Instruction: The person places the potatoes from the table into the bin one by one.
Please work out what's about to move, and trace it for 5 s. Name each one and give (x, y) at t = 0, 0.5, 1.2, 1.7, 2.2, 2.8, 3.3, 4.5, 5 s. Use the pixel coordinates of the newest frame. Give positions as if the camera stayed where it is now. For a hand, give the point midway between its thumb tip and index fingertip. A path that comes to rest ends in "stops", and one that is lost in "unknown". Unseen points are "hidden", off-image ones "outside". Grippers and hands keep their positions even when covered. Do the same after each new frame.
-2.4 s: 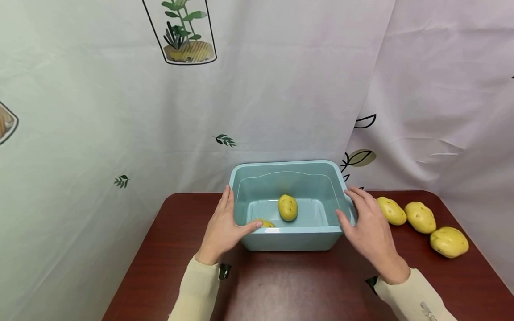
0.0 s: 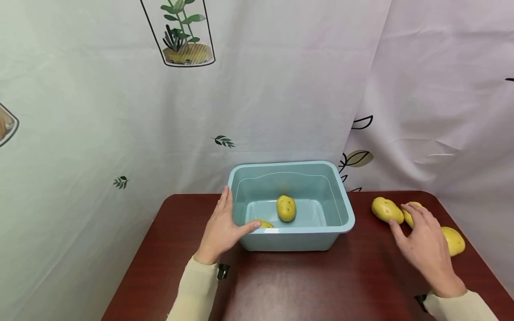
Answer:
yellow potato: (452, 242) (452, 242) (452, 242) (452, 242) (452, 242) (433, 235) (435, 235) (437, 237) (439, 236)
right hand: (400, 215) (408, 219) (418, 221) (425, 223) (432, 224) (438, 228) (443, 232) (446, 236) (449, 236)

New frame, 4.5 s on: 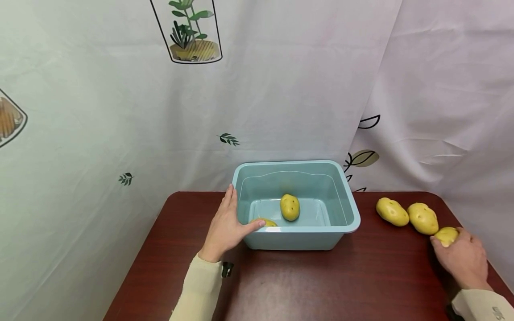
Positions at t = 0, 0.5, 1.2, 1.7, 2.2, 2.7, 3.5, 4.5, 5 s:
yellow potato: (448, 238) (450, 238) (447, 233) (440, 227) (434, 222) (427, 220) (417, 214) (406, 209) (400, 208)
right hand: (452, 238) (455, 237) (452, 230) (443, 222) (435, 218) (426, 215) (413, 210) (401, 205) (393, 203)

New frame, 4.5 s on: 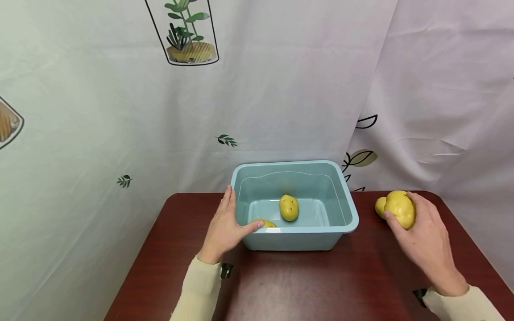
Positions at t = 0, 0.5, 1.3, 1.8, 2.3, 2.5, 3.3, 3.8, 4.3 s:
yellow potato: (400, 210) (393, 208) (381, 204) (374, 203) (368, 201) (365, 201) (352, 200) (341, 200) (333, 201)
right hand: (399, 205) (391, 202) (378, 199) (371, 198) (365, 195) (361, 195) (346, 194) (335, 196) (326, 197)

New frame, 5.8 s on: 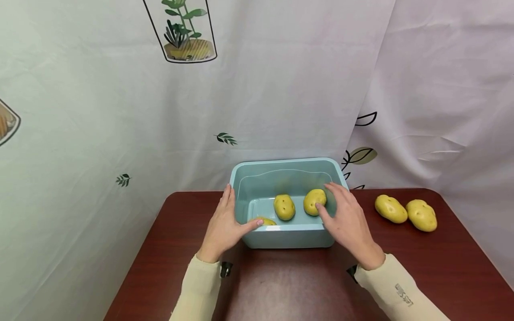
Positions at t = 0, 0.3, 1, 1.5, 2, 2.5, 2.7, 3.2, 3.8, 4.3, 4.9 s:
right hand: (320, 196) (335, 194) (373, 197) (389, 201) (393, 202) (390, 204) (388, 204) stops

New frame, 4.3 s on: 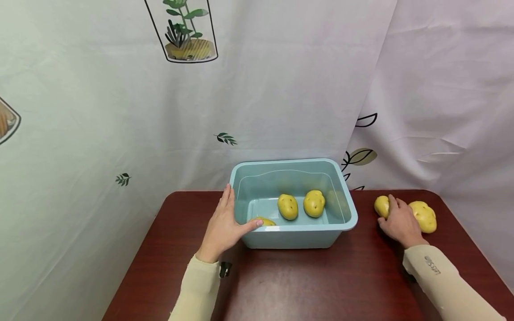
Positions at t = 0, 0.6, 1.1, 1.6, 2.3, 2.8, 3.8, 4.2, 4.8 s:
right hand: (387, 208) (389, 209) (388, 209) (389, 210) (387, 209) (385, 207) (380, 202) (379, 201) (378, 198)

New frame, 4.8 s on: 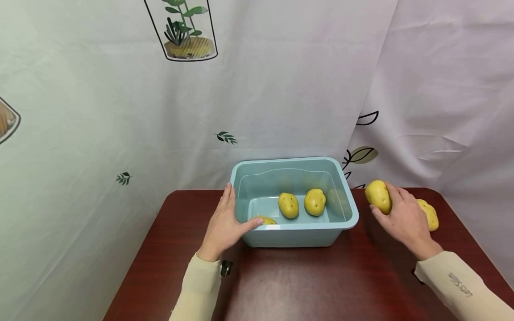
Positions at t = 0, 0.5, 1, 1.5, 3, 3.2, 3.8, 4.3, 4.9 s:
yellow potato: (379, 197) (378, 196) (378, 194) (376, 193) (362, 192) (359, 192) (348, 193) (337, 193) (327, 194)
right hand: (380, 196) (380, 195) (379, 194) (377, 192) (361, 190) (359, 190) (346, 191) (335, 193) (325, 193)

